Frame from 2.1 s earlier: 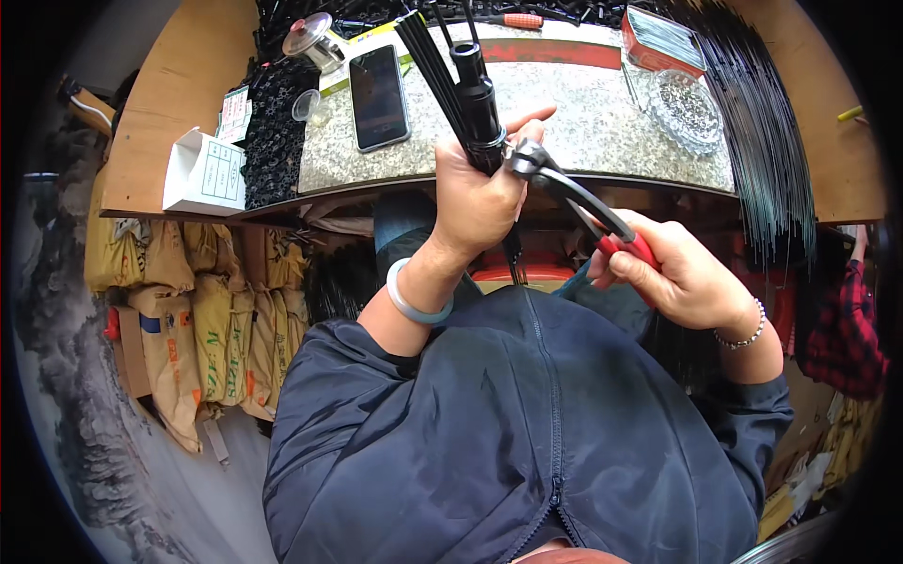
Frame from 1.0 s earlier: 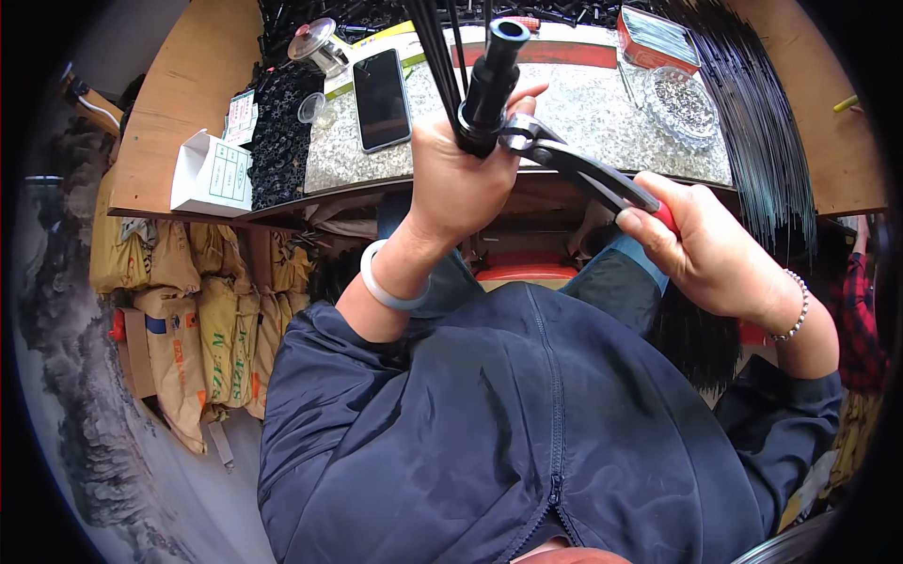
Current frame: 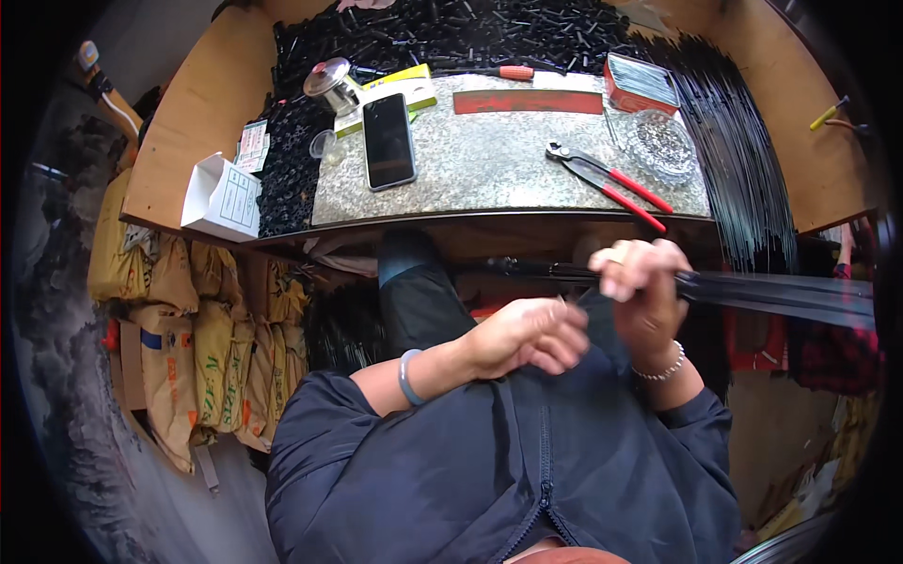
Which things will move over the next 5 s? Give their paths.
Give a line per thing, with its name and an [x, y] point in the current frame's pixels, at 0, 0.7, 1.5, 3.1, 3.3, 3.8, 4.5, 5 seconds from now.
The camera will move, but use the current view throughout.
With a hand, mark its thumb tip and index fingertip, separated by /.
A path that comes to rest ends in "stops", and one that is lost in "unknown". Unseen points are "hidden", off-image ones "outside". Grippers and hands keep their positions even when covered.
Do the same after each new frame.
black umbrella rib assembly: [663, 283] [582, 220] [583, 224] [562, 220] [566, 219] [571, 220] [589, 225] [581, 225]
black plastic umbrella hub: hidden hidden hidden [585, 96] [597, 113] [583, 136] [599, 139] [575, 139]
left hand: [546, 296]/[566, 321] [584, 172]/[595, 156] [307, 168]/[299, 163] [562, 77]/[589, 63] [572, 104]/[592, 84] [582, 162]/[590, 114] [594, 152]/[586, 64] [591, 164]/[598, 119]
right hand: [655, 262]/[637, 281] [662, 176]/[604, 136] [636, 179]/[641, 158] [571, 193]/[560, 189] [569, 192]/[559, 185] [568, 194]/[563, 183] [587, 199]/[563, 167] [588, 193]/[585, 186]

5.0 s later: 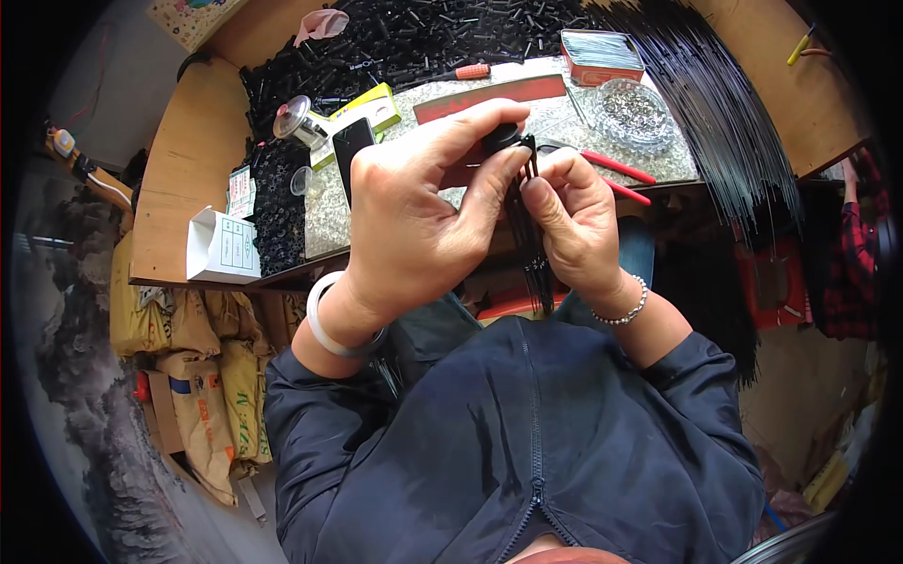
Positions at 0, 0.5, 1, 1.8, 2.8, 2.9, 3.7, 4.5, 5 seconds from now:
red-handled pincers: [597, 169] [597, 169] [597, 169] [597, 169] [592, 182] [590, 187] [560, 237] [555, 243] [556, 229]
black umbrella rib assembly: [526, 226] [528, 227] [520, 211] [477, 215] [439, 202] [438, 201] [452, 212] [457, 222] [466, 220]
black plastic umbrella hub: [502, 138] [512, 141] [506, 125] [471, 181] [424, 169] [426, 167] [443, 183] [449, 196] [459, 195]
left hand: [520, 162]/[517, 113] [525, 173]/[528, 120] [542, 167]/[537, 81] [521, 170]/[535, 176] [455, 144]/[473, 130] [456, 142]/[473, 128] [479, 159]/[497, 139] [488, 170]/[502, 148] [492, 172]/[507, 152]
right hand: [532, 189]/[530, 182] [531, 194]/[529, 170] [518, 189]/[480, 210] [525, 224]/[518, 190] [620, 227]/[613, 196] [620, 226]/[614, 194] [597, 310]/[580, 247] [588, 297]/[564, 222] [586, 270]/[563, 245]

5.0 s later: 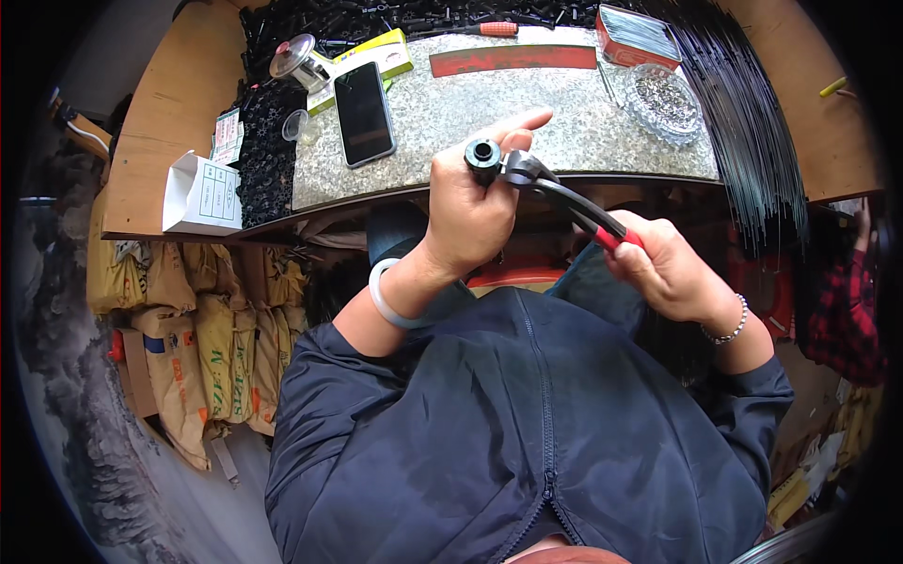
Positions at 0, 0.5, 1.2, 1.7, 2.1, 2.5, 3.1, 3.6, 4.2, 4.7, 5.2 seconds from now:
red-handled pincers: [576, 206] [647, 94] [619, 226] [610, 280] [532, 289] [551, 310] [547, 311] [547, 309] [551, 308] [581, 69] [579, 200]
black umbrella rib assembly: [487, 183] [478, 184] [530, 198] [509, 199] [523, 196] [526, 199] [528, 196] [526, 192] [531, 193] [520, 175] [474, 161]
black plastic umbrella hub: [483, 154] [465, 156] [530, 173] [506, 176] [523, 171] [526, 174] [529, 167] [526, 162] [531, 165] [518, 146] [468, 130]
left hand: [527, 133]/[542, 115] [517, 132]/[532, 119] [578, 154]/[589, 143] [559, 151]/[572, 147] [572, 151]/[581, 133] [579, 153]/[584, 133] [578, 144]/[589, 128] [576, 141]/[587, 125] [584, 151]/[589, 127] [552, 131]/[564, 109] [518, 104]/[541, 100]
right hand: [610, 256]/[586, 225] [676, 116]/[683, 108] [608, 139]/[622, 127] [574, 169]/[592, 152] [545, 202]/[565, 172] [549, 200]/[572, 179] [554, 190]/[574, 172] [552, 187]/[572, 168] [553, 193]/[573, 170] [561, 151]/[567, 104] [623, 254]/[619, 249]

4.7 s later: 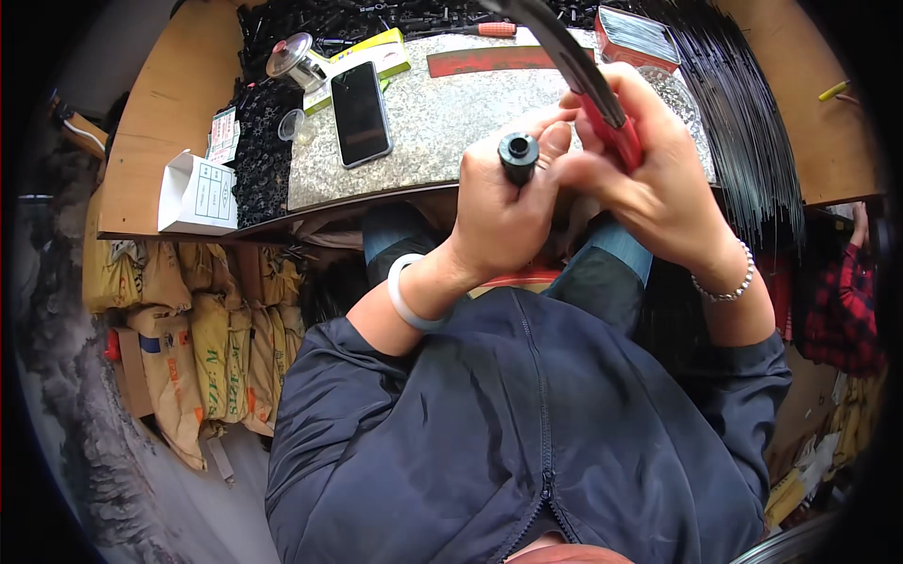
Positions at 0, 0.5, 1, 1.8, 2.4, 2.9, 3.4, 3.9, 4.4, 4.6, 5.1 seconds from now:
red-handled pincers: [581, 73] [575, 203] [589, 197] [584, 183] [601, 128] [602, 126] [612, 123] [604, 126] [616, 139] stops
black umbrella rib assembly: [519, 179] [473, 165] [485, 171] [479, 158] [483, 196] [420, 196] [353, 332] hidden hidden hidden hidden
black plastic umbrella hub: [518, 149] [467, 133] [483, 138] [472, 119] [445, 78] [427, 131] hidden hidden hidden hidden hidden
left hand: [552, 135]/[564, 113] [519, 108]/[541, 104] [531, 117]/[554, 115] [519, 98]/[545, 99] [527, 95]/[532, 73] [441, 210]/[390, 161] [384, 384]/[357, 371] [380, 226]/[328, 194] [375, 103]/[335, 74] [379, 98]/[328, 69] [370, 132]/[345, 109]
right hand: [561, 156]/[567, 109] [621, 258]/[616, 254] [638, 256]/[605, 221] [630, 244]/[616, 241] [630, 169]/[632, 140] [626, 156]/[626, 137] [637, 145]/[631, 126] [632, 158]/[627, 136] [735, 161]/[746, 150] [719, 143]/[730, 136] [711, 120]/[720, 128]

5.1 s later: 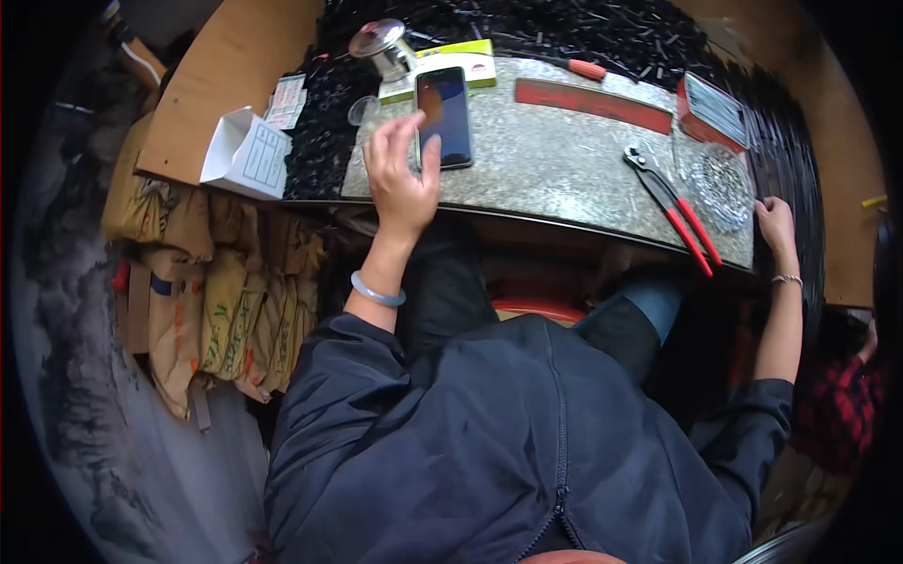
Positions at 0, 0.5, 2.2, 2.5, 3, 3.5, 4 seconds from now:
bunch of black umbrella ribs: hidden [806, 241] [833, 306] [834, 306] [832, 312] stops
left hand: [444, 143]/[424, 114] [443, 149]/[380, 105] [425, 165]/[390, 129] [453, 158]/[422, 114] [459, 193]/[450, 158] [440, 184]/[416, 139] [440, 168]/[400, 120]
right hand: [758, 201]/[765, 211] [812, 224]/[815, 228] [847, 280]/[855, 253] [847, 287]/[852, 253] [844, 289]/[848, 262] [842, 292]/[847, 262] [841, 284]/[841, 258]

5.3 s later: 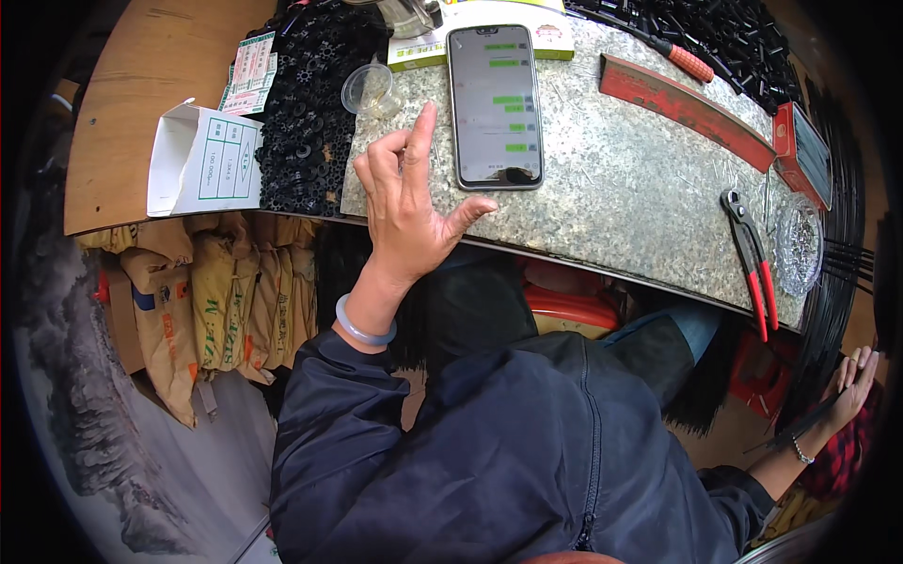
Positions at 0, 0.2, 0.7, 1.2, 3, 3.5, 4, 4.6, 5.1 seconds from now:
bunch of black umbrella ribs: [841, 386] [841, 384] [838, 395] hidden [757, 248] [678, 197] [679, 195] [699, 207] [687, 250]
left hand: [502, 211]/[429, 110] [500, 216]/[468, 135] [534, 237]/[531, 178] [632, 302]/[642, 180] [708, 99]/[733, 91] [529, 225]/[530, 183] [533, 220]/[529, 172] [690, 286]/[729, 271] [623, 301]/[656, 241]
right hand: [865, 358]/[864, 354] [866, 359]/[863, 358] [867, 383]/[872, 349] [854, 410]/[867, 364] [715, 378]/[702, 373] [662, 288]/[654, 281] [660, 285]/[653, 280] [645, 278]/[639, 274] [697, 335]/[701, 311]

